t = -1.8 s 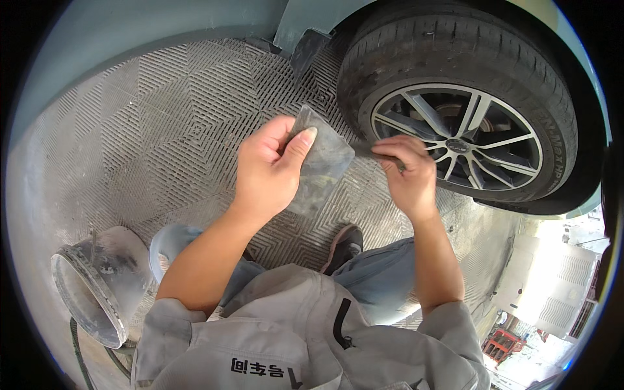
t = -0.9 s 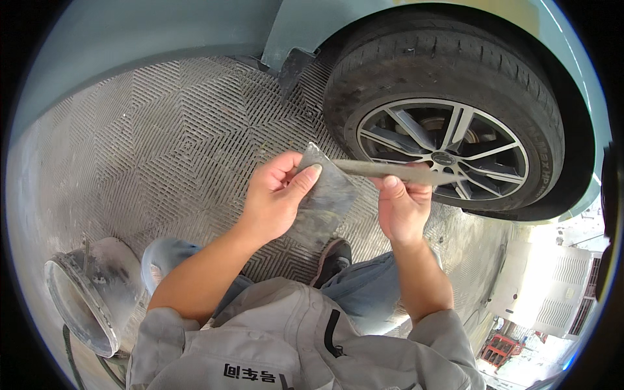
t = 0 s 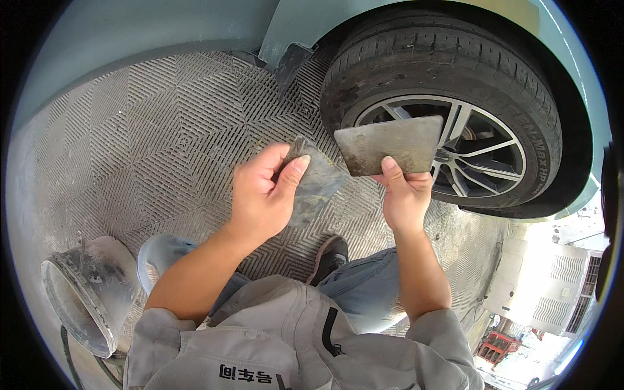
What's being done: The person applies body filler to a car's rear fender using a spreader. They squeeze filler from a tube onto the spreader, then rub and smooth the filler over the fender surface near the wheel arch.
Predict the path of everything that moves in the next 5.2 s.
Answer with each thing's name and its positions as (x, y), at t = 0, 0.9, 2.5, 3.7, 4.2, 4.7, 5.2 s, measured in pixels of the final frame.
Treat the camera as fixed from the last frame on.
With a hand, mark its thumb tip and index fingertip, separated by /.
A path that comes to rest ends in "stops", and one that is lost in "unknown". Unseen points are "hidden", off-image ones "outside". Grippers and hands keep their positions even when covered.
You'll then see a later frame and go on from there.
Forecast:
dark stained metal spreader: (312, 185) (306, 181) (321, 190) (324, 196) (296, 213) (299, 203) (286, 167)
light gray metal spreader: (390, 146) (345, 174) (388, 163) (393, 158) (372, 147) (364, 154) (371, 168)
left hand: (305, 158)/(299, 162) (299, 155)/(290, 158) (308, 158)/(310, 165) (315, 168)/(317, 174) (305, 163)/(310, 170) (299, 163)/(299, 170) (273, 133)/(280, 134)
right hand: (383, 161)/(383, 152) (342, 188)/(337, 175) (383, 173)/(383, 158) (395, 177)/(413, 156) (375, 158)/(377, 141) (367, 166)/(368, 150) (371, 195)/(355, 133)

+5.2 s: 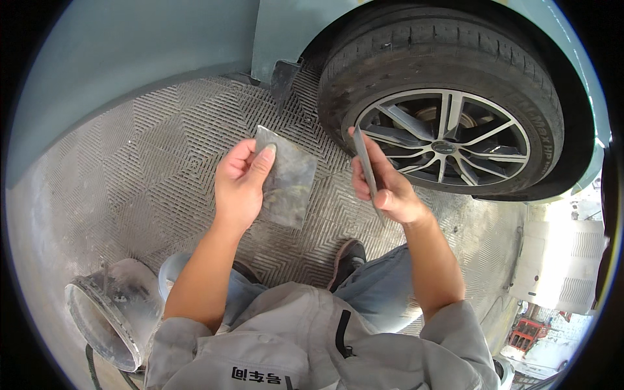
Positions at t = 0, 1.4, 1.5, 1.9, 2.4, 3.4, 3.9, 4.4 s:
dark stained metal spreader: (286, 179) (302, 224) (298, 217) (304, 243) (280, 200) (296, 214) (295, 191) (270, 176)
light gray metal spreader: (368, 171) (340, 157) (316, 183) (348, 144) (342, 167) (321, 186) (368, 139) (327, 181)
left hand: (270, 150)/(277, 149) (299, 197)/(298, 201) (286, 184)/(289, 188) (310, 214)/(307, 218) (280, 169)/(283, 170) (292, 174)/(290, 169) (286, 165)/(289, 160) (252, 145)/(257, 139)
right hand: (369, 197)/(350, 138) (345, 168)/(353, 167) (341, 187)/(347, 185) (353, 156)/(359, 154) (352, 170)/(349, 159) (339, 218)/(328, 187) (371, 144)/(374, 129) (353, 179)/(342, 174)

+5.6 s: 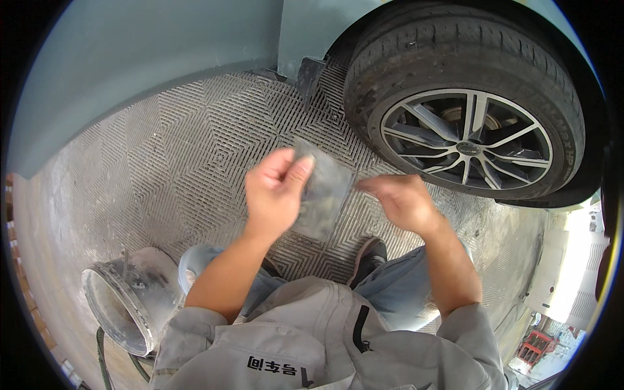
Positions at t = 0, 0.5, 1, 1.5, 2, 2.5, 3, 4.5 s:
dark stained metal spreader: (322, 193) (337, 197) (338, 198) (322, 223) (339, 201) (322, 204) (318, 184) (379, 191)
light gray metal spreader: (363, 187) (369, 181) (373, 180) (378, 165) (378, 213) (365, 177) (392, 155) (404, 210)
left hand: (305, 157)/(308, 156) (323, 174)/(318, 171) (324, 175)/(319, 176) (330, 173)/(331, 181) (331, 184)/(329, 175) (328, 185)/(323, 183) (315, 165)/(312, 164) (383, 187)/(382, 175)
right hand: (368, 190)/(363, 178) (374, 191)/(367, 179) (379, 189)/(372, 176) (383, 172)/(382, 145) (366, 180)/(357, 171) (386, 158)/(389, 156) (399, 162)/(405, 154) (425, 217)/(415, 220)

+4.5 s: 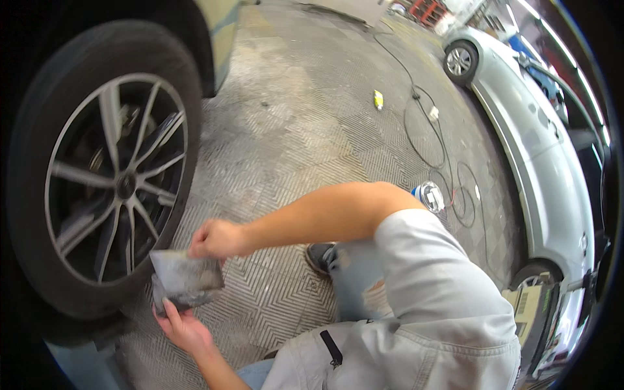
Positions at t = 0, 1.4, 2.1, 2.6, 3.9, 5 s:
dark stained metal spreader: (174, 298) hidden hidden (197, 331) (253, 299) (243, 332)
light gray metal spreader: (187, 273) hidden hidden (212, 330) (254, 293) (239, 325)
yellow and white filler tube: (378, 99) (379, 104) (375, 104) (375, 111) (224, 307) (211, 357)
left hand: (166, 302)/(161, 291) (185, 324)/(194, 330) (197, 333)/(190, 331) (215, 336)/(216, 336) (260, 311)/(239, 295) (247, 335)/(235, 318)
right hand: (189, 253)/(196, 258) (371, 119)/(377, 114) (366, 117)/(369, 118) (357, 119)/(358, 117) (222, 283)/(235, 273) (208, 293)/(210, 291)

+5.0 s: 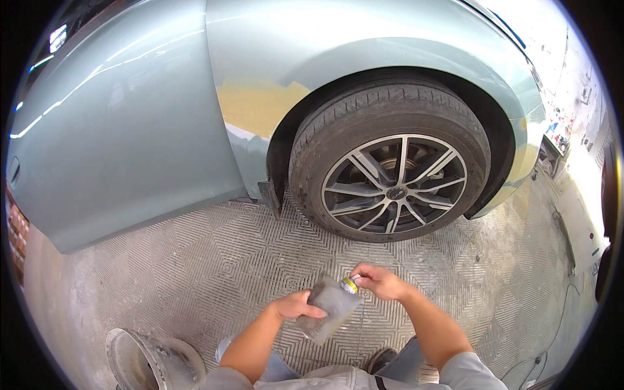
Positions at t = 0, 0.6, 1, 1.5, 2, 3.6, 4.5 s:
dark stained metal spreader: (325, 312) (324, 316) (316, 302) (278, 263) (320, 281) (314, 271) (312, 271)
light gray metal spreader: (331, 308) (332, 313) (324, 312) (289, 262) (334, 284) (298, 276) (295, 277)
yellow and white filler tube: (348, 286) (348, 290) (339, 286) (275, 236) (324, 255) (340, 291) (337, 291)
small white tube cap: (357, 279) (356, 280) (351, 276) hidden hidden (335, 321) (335, 321)
left hand: (326, 315)/(334, 304) (323, 321)/(325, 310) (311, 318)/(320, 300) (282, 263)/(283, 254) (333, 291)/(337, 281) (319, 284)/(315, 277) (317, 284)/(313, 277)
right hand: (354, 279)/(353, 281) (351, 281)/(349, 280) (347, 280)/(343, 275) (341, 303)/(344, 298) (337, 279)/(329, 277) (331, 288)/(341, 291) (329, 289)/(337, 292)

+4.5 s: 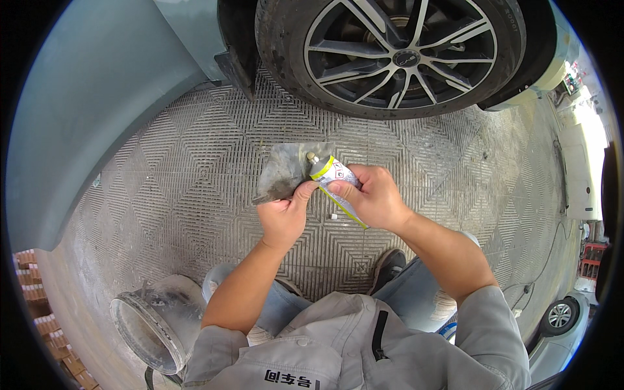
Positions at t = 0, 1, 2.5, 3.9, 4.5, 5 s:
dark stained metal spreader: (302, 164) (309, 167) (262, 182) (273, 208) stops
yellow and white filler tube: (339, 188) (348, 200) (269, 137) (310, 179) (314, 184) (315, 189)
small white tube cap: (333, 215) (333, 215) (333, 215) (332, 155) (336, 166) (333, 171)
left hand: (312, 182)/(305, 172) (305, 176)/(302, 166) (241, 167)/(253, 161) (263, 199)/(279, 191) (268, 201)/(282, 197) (264, 204)/(284, 194)
right hand: (330, 187)/(340, 190) (332, 183)/(335, 195) (340, 219)/(340, 208) (341, 160)/(331, 148) (338, 159)/(344, 162) (339, 172)/(337, 164)

